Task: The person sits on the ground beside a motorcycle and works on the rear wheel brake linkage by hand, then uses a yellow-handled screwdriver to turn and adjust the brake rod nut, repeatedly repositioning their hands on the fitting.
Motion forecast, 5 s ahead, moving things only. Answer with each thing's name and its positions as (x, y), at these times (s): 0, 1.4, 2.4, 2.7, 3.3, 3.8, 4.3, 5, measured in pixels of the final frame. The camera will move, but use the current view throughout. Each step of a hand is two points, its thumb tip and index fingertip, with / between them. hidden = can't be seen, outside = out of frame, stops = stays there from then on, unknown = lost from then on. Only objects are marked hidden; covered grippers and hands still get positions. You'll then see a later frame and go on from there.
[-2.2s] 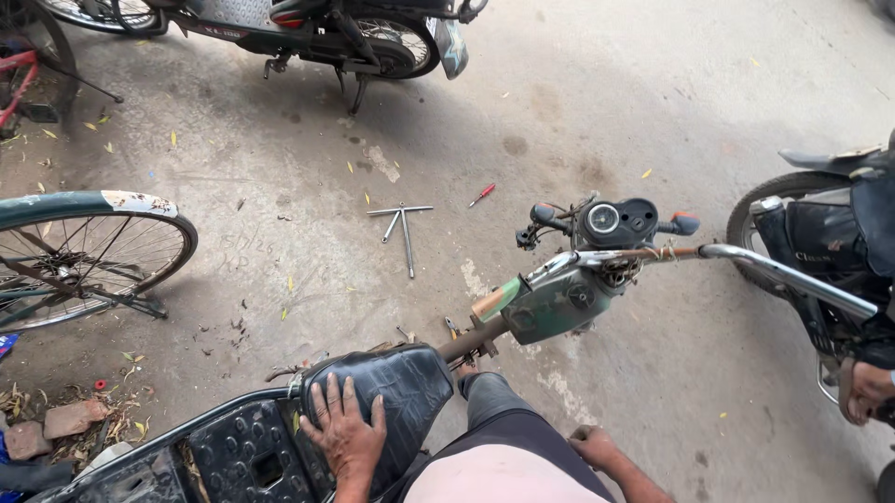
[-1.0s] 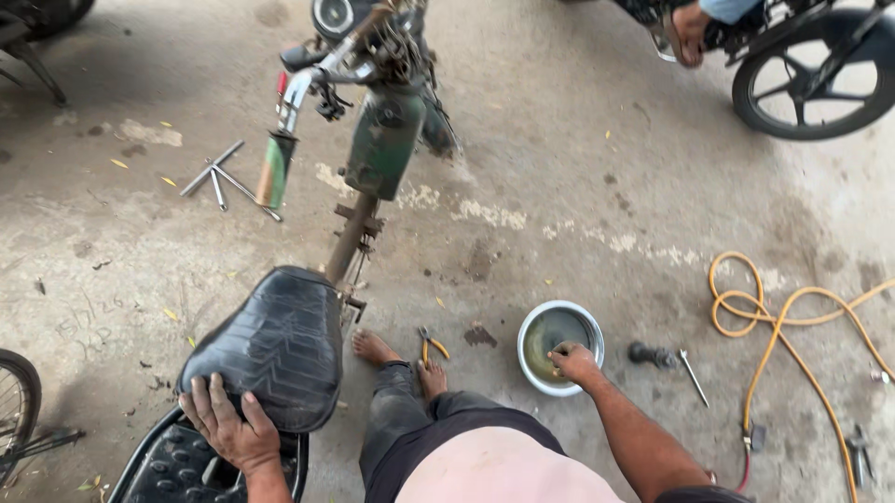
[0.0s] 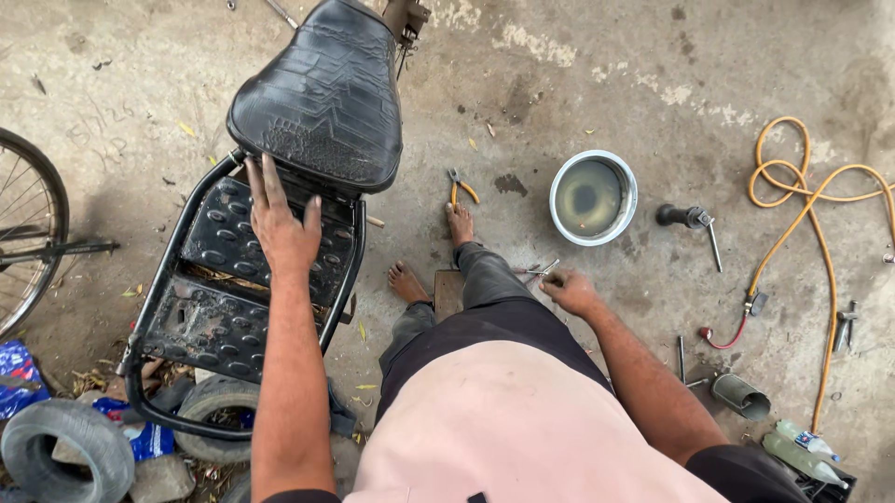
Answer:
left hand: (318, 198)/(264, 158) (288, 323)/(279, 293) (257, 331)/(259, 294) (256, 326)/(256, 288) (257, 328)/(258, 291) (254, 336)/(254, 297) (255, 344)/(258, 305) (247, 345)/(253, 310)
right hand: (529, 280)/(536, 279) (429, 280)/(439, 280) (435, 333)/(450, 327) (417, 335)/(432, 330) (459, 330)/(522, 306) (424, 388)/(438, 368) (465, 410)/(476, 407) (457, 422)/(473, 414)

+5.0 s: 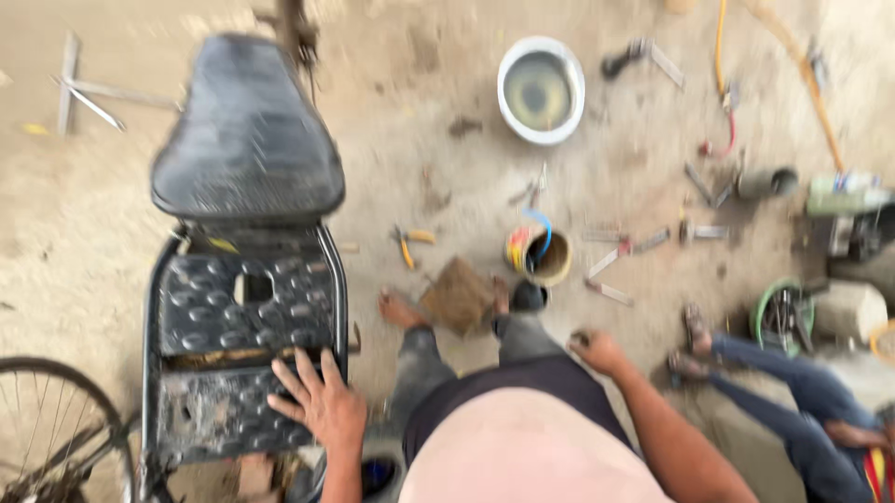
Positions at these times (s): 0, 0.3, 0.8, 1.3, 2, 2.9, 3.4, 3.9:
left hand: (339, 384)/(324, 352) (338, 385)/(322, 351) (346, 376)/(322, 347) (360, 365)/(327, 357) (512, 354)/(496, 337) (504, 332)/(504, 323) (510, 303)/(509, 303) (490, 331)/(486, 326)
right hand: (554, 338)/(562, 324) (544, 308)/(551, 297) (540, 276)/(544, 262) (568, 278)/(573, 275) (558, 213)/(556, 200) (522, 342)/(507, 320) (531, 304)/(525, 296) (486, 260)/(486, 259)

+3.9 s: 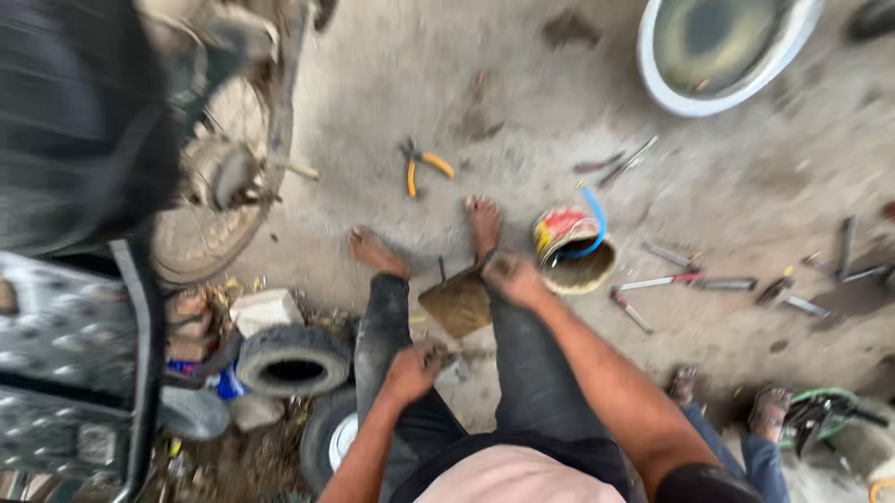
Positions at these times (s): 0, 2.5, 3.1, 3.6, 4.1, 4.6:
right hand: (481, 272)/(483, 267) (454, 164)/(454, 156) (375, 260)/(371, 250) (373, 243)/(377, 233) (379, 229)/(382, 219) (381, 229)/(384, 218)

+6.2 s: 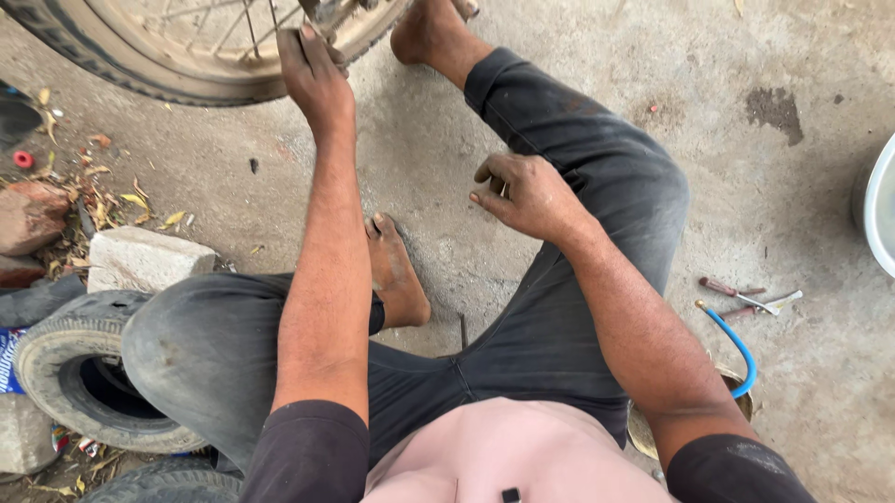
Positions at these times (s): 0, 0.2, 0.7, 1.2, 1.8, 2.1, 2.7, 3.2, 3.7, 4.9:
small metal brake rod nut: (308, 25) (316, 37) (308, 30) (310, 23) (312, 32) (306, 19) (307, 23) (319, 41) (307, 24) (307, 22)

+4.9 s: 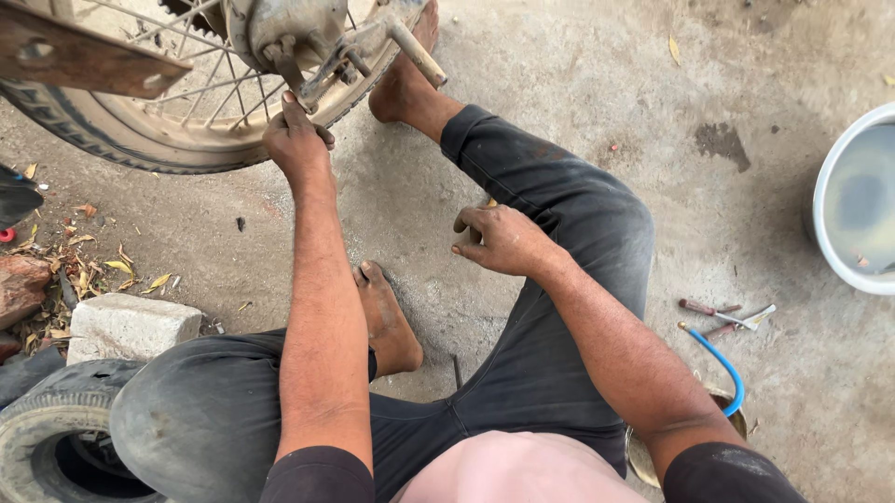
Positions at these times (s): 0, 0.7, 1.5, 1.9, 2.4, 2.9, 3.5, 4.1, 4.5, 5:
small metal brake rod nut: (291, 95) (289, 98) (289, 105) (288, 108) (284, 105) (285, 103) (289, 107) (290, 111) (284, 115) (284, 116)
left hand: (288, 98)/(310, 112) (287, 95)/(308, 108) (284, 105)/(305, 123) (285, 109)/(307, 128) (283, 107)/(292, 109) (282, 103)/(294, 104) (283, 109)/(289, 101) (289, 117)/(296, 108) (280, 114)/(283, 104) (277, 115)/(281, 106)
right hand: (455, 250)/(464, 233) (452, 247)/(459, 230) (408, 117)/(404, 34) (404, 115)/(402, 37) (405, 111)/(405, 42) (403, 112)/(405, 36) stops

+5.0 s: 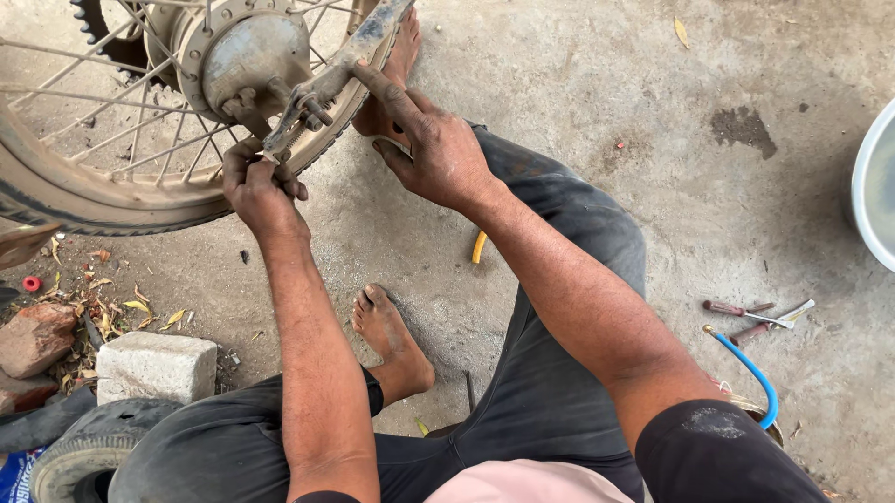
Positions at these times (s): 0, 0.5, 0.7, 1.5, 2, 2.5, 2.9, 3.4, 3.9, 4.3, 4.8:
left hand: (260, 156)/(262, 146) (263, 149)/(270, 146) (263, 149)/(259, 138) (269, 149)/(272, 148) (266, 148)/(275, 146) (267, 144)/(275, 143) (267, 149)/(279, 150) (268, 144)/(280, 142) (270, 148)/(276, 143) (271, 152)/(269, 145) (272, 153)/(267, 146)
right hand: (380, 150)/(366, 70) (379, 147)/(366, 70) (380, 146)/(365, 68) (384, 139)/(373, 68) (385, 137)/(376, 76) stops

